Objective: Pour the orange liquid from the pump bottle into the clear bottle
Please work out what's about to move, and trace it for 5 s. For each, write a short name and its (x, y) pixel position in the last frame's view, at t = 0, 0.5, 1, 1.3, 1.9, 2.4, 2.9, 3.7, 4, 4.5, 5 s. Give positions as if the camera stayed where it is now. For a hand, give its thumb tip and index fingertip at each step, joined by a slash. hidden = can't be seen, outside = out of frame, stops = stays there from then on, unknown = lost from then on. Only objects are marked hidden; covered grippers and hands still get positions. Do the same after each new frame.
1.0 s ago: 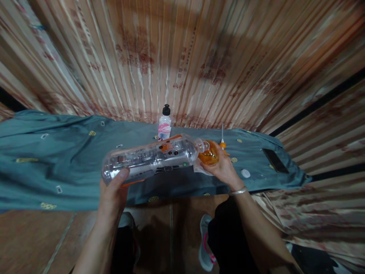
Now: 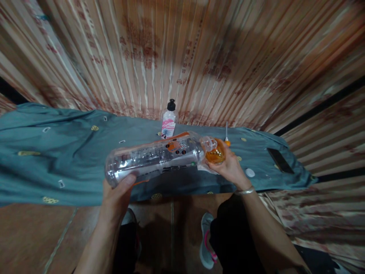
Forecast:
large clear bottle with silver and orange label: (159, 158) (163, 156) (161, 156) (161, 155) (161, 154) (161, 153) (162, 154) (164, 154) stops
left hand: (138, 171)/(132, 152) (145, 175)/(135, 150) (143, 172)/(130, 150) (139, 173)/(133, 158) (141, 170)/(131, 149) (140, 171)/(134, 150) (139, 173)/(139, 155) (148, 174)/(146, 169) (149, 172)/(146, 168) stops

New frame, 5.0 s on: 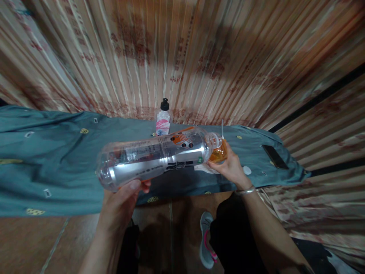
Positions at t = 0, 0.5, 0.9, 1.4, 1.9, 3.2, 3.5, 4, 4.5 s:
large clear bottle with silver and orange label: (159, 157) (159, 157) (160, 157) (161, 157) (163, 157) (168, 154) stops
left hand: (142, 177)/(140, 173) (143, 178)/(140, 172) (144, 179)/(142, 174) (143, 179)/(142, 172) (146, 179)/(146, 175) (155, 176)/(151, 170) (157, 178)/(152, 164) (156, 179)/(151, 160) (153, 178)/(149, 157)

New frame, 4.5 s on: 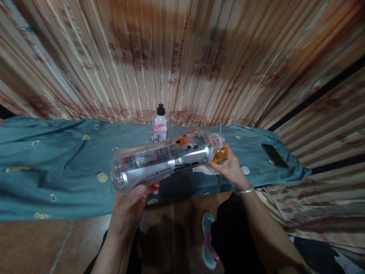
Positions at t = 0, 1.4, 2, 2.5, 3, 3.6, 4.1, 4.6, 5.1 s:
left hand: (148, 182)/(146, 162) (155, 184)/(149, 164) (155, 183)/(150, 162) (155, 182)/(150, 165) (155, 183)/(152, 170) (153, 183)/(151, 170) (155, 181)/(150, 167) stops

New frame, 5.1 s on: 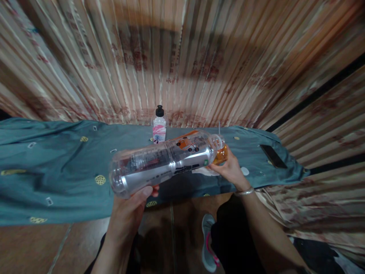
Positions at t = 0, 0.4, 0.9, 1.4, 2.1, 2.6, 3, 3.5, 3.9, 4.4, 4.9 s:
left hand: (156, 185)/(147, 169) (154, 185)/(147, 167) (154, 184)/(147, 167) (153, 185)/(148, 167) (155, 187)/(148, 167) (156, 187)/(150, 173) (157, 187)/(148, 170) (158, 188)/(150, 178) (155, 188)/(148, 169) (157, 188)/(151, 181) (157, 187)/(150, 168)

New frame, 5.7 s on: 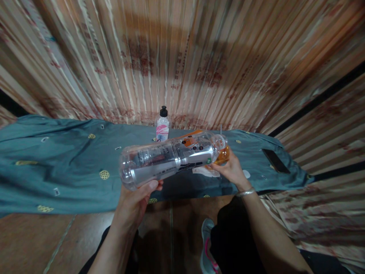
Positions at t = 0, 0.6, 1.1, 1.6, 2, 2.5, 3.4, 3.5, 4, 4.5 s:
left hand: (160, 180)/(153, 172) (159, 181)/(154, 172) (159, 180)/(152, 163) (161, 181)/(152, 164) (160, 182)/(152, 164) (159, 181)/(153, 170) (160, 181)/(154, 168) (161, 182)/(153, 165) (161, 181)/(153, 165) (160, 181)/(153, 172)

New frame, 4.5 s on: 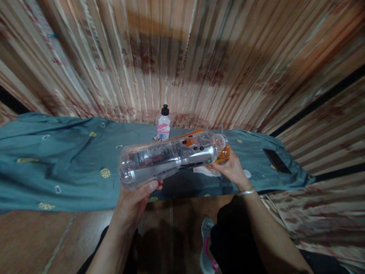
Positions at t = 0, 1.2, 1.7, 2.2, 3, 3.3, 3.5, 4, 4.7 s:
left hand: (161, 180)/(154, 171) (159, 180)/(153, 170) (159, 180)/(153, 163) unknown

